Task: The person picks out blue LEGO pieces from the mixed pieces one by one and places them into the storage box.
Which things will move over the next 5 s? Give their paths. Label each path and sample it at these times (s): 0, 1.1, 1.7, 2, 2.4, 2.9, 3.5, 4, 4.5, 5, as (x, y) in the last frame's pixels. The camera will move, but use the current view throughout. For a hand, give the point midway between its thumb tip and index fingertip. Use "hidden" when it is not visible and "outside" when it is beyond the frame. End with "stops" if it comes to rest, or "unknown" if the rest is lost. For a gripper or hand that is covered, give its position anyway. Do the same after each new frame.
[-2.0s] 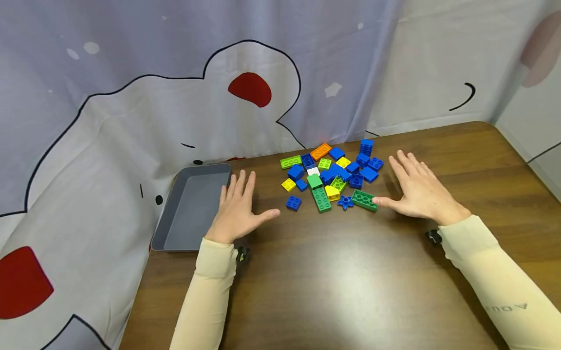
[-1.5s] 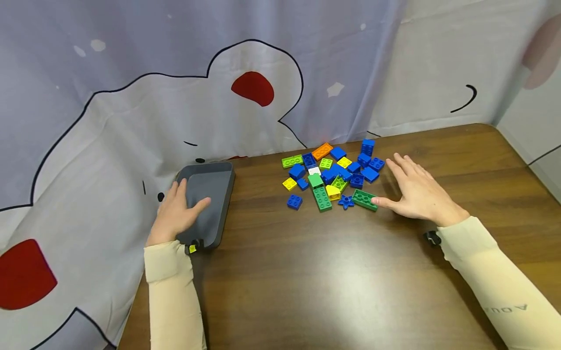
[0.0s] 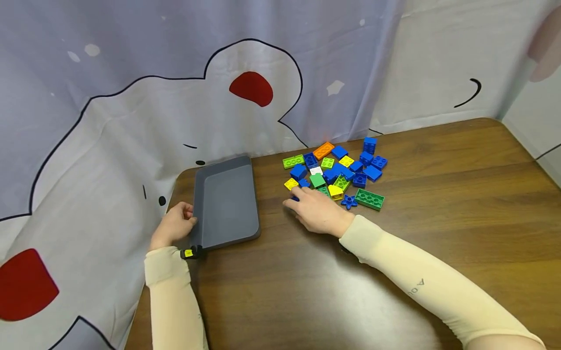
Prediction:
gray storage tray: (225, 202) (258, 236) (304, 251) (319, 247) (333, 243) (335, 243) (329, 244) stops
blue square brick: hidden (318, 213) (337, 205) (334, 203) (335, 205) (333, 206) (331, 208) (327, 213) (322, 223) (322, 223)
glossy blue square brick: (359, 181) (359, 181) (361, 180) (372, 181) (387, 181) stops
long dark green brick with hollow underside showing: (369, 199) (369, 199) (384, 201) (393, 202) (406, 209) stops
yellow brick: (336, 193) (336, 193) (354, 190) (364, 188) (378, 186) stops
long lime green brick: (342, 183) (342, 183) (344, 179) (358, 178) stops
left hand: (195, 214) (221, 241) (261, 245) (273, 227) (287, 216) (289, 219) (285, 222) stops
right hand: (286, 208) (314, 214) (331, 207) (329, 205) (330, 206) (328, 207) (325, 210) (321, 215) (323, 213) (357, 204)

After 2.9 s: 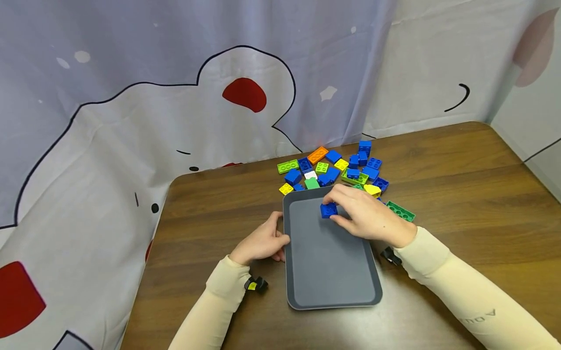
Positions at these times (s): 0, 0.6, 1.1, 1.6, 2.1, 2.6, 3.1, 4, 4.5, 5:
blue square brick: (329, 210) (326, 213) (323, 218) (318, 228) stops
blue star-shaped piece: (378, 205) (378, 205) (378, 205) (378, 205) (378, 205) (378, 205) (374, 207) (361, 212) (341, 245) (335, 258)
right hand: (323, 211) (321, 214) (317, 220) (319, 218) (352, 208) (368, 208) (368, 208) (354, 216) (334, 248) (328, 261)

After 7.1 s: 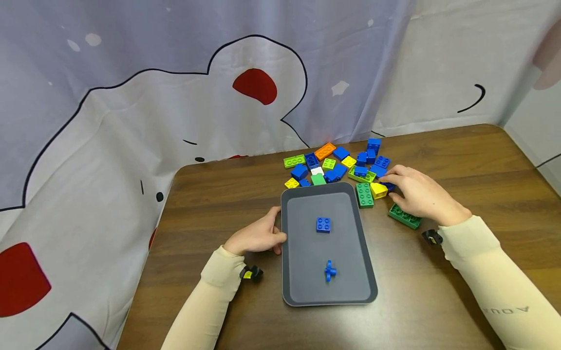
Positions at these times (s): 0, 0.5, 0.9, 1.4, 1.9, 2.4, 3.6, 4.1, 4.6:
glossy blue square brick: (390, 185) (396, 190) (395, 187) (368, 201) (348, 228) (343, 238) (325, 258) stops
right hand: (380, 188) (386, 191) (383, 188) (360, 202) (341, 229) (333, 241) (342, 205) (348, 178) (353, 174)

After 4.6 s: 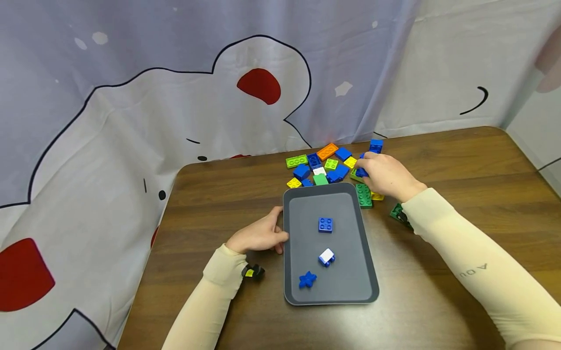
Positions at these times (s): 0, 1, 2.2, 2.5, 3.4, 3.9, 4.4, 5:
small rounded blue brick: (362, 172) (360, 193) (338, 240) stops
long blue brick: (376, 146) (376, 146) (376, 146) (376, 146) (377, 149) (378, 151) (395, 156) (399, 165)
right hand: (355, 175) (351, 195) (340, 233) (352, 204) (362, 156) (372, 150) (388, 155) (392, 165)

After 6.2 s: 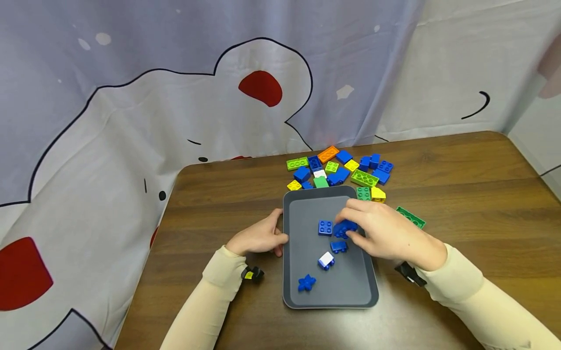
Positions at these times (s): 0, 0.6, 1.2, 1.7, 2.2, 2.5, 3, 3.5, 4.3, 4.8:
long blue brick: (345, 228) (351, 251) stops
blue square brick: (374, 160) (374, 160) (374, 160) (374, 160) (374, 160) (375, 163) (392, 168) (403, 180) (381, 201) (362, 243)
blue square brick: (386, 167) (386, 167) (386, 167) (386, 167) hidden hidden hidden (408, 194) stops
right hand: (337, 228) (325, 250) (335, 230) (354, 191) (364, 167) (368, 164) (384, 169) (398, 177) (375, 202) (357, 244)

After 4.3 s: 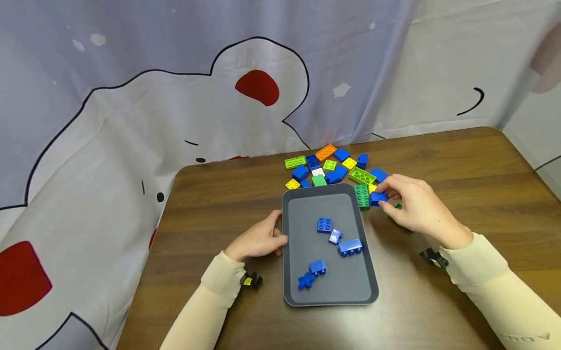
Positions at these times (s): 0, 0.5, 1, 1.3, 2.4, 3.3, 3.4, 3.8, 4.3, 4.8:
blue square brick: (379, 198) (361, 240) (361, 282) stops
blue square brick: (406, 191) (406, 192) (406, 192) (406, 192) (406, 192) (405, 190) (404, 190) (397, 186) (371, 204) (352, 231)
right hand: (373, 199) (356, 241) (347, 268) (355, 256) (395, 190) (397, 189) (396, 189) (391, 188) (366, 205) (345, 234)

